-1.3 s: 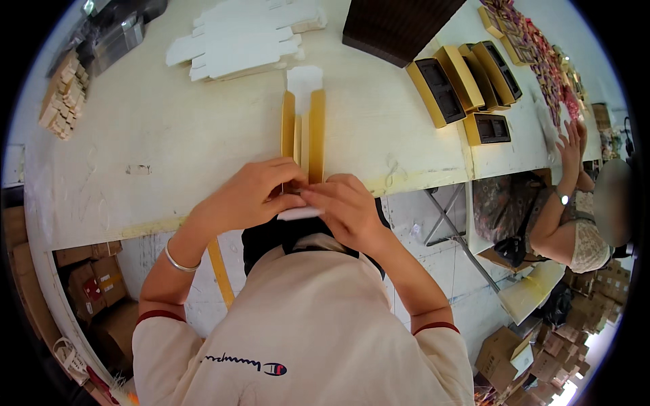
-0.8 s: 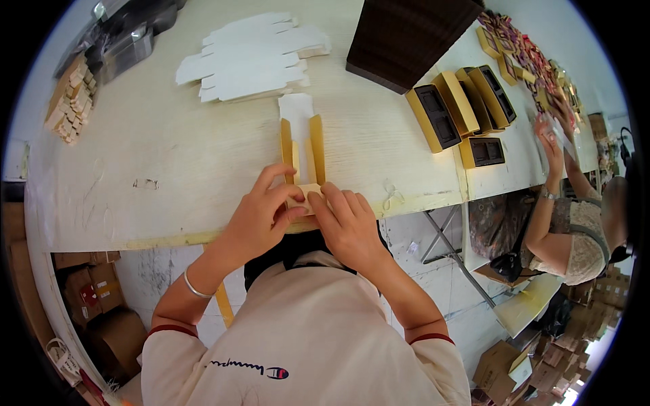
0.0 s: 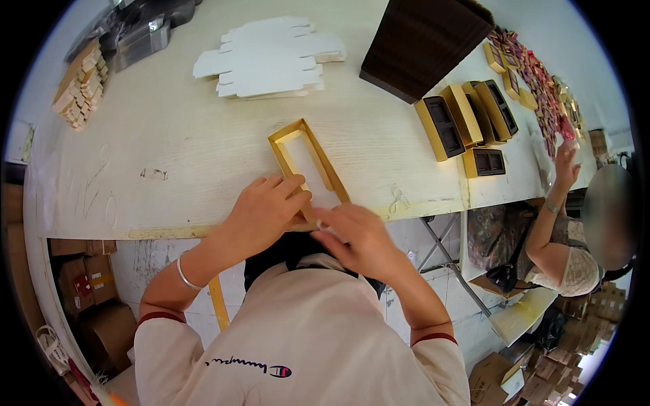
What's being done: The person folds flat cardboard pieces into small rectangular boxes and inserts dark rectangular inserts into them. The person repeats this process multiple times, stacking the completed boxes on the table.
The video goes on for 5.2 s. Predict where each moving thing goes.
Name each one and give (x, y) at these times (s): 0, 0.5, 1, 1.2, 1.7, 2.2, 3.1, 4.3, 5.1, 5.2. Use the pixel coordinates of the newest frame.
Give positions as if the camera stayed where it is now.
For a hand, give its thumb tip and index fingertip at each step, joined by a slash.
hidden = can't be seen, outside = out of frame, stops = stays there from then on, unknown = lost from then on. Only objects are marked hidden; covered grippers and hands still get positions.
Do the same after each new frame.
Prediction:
gold cardboard box: (308, 171) (311, 172) (306, 167) (308, 165) (303, 149) (306, 155) (307, 173) (321, 183) (302, 194) (304, 193)
dark plastic insert tray: hidden hidden hidden hidden hidden hidden outside (320, 181) (304, 191) (307, 189)
left hand: (297, 222)/(302, 202) (299, 210)/(296, 201) (305, 204)/(298, 203) (308, 204)/(301, 200) (304, 189)/(306, 172) (304, 197)/(303, 193) (298, 204)/(294, 144) (303, 209)/(307, 149) (298, 215)/(317, 155) (299, 214)/(316, 153)
right hand: (324, 230)/(315, 210) (328, 213)/(328, 204) (342, 225)/(320, 204) (334, 220)/(322, 208) (317, 192)/(317, 167) (322, 197)/(322, 190) (471, 21)/(470, 15) (358, 205)/(355, 165) (316, 228)/(319, 190) (308, 236)/(317, 188)

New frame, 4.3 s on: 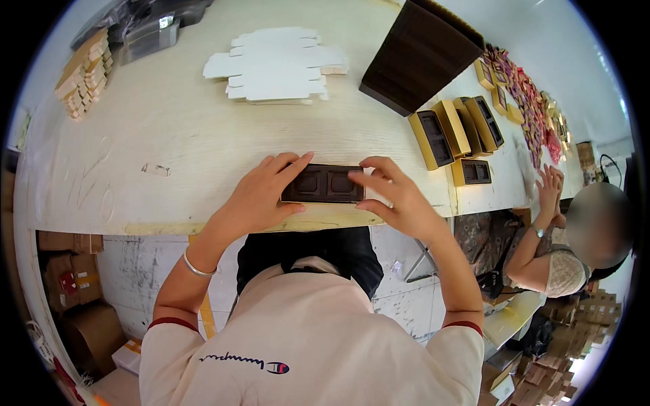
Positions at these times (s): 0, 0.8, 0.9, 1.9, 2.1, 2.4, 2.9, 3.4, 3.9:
gold cardboard box: (323, 187) (300, 198) (302, 196) (409, 167) (486, 187) (485, 165) stops
dark plastic insert tray: (323, 184) (303, 194) (305, 193) (414, 166) (490, 184) (491, 163) stops
white and gold cardboard blank: (274, 64) (274, 64) (274, 64) (274, 64) (274, 64) (274, 64) (275, 64) (280, 59) (326, 184)
left hand: (303, 212)/(310, 155) (297, 217)/(319, 161) (298, 216)/(318, 159) (291, 214)/(282, 157) (281, 213)/(277, 170) (272, 210)/(265, 174) (273, 122)/(273, 94) (268, 87)/(267, 86) (291, 224)/(299, 222)
right hand: (356, 208)/(355, 171) (314, 230)/(318, 195) (307, 237)/(316, 192) (411, 203)/(431, 166) (486, 207)/(494, 179) (500, 186)/(510, 160) unknown

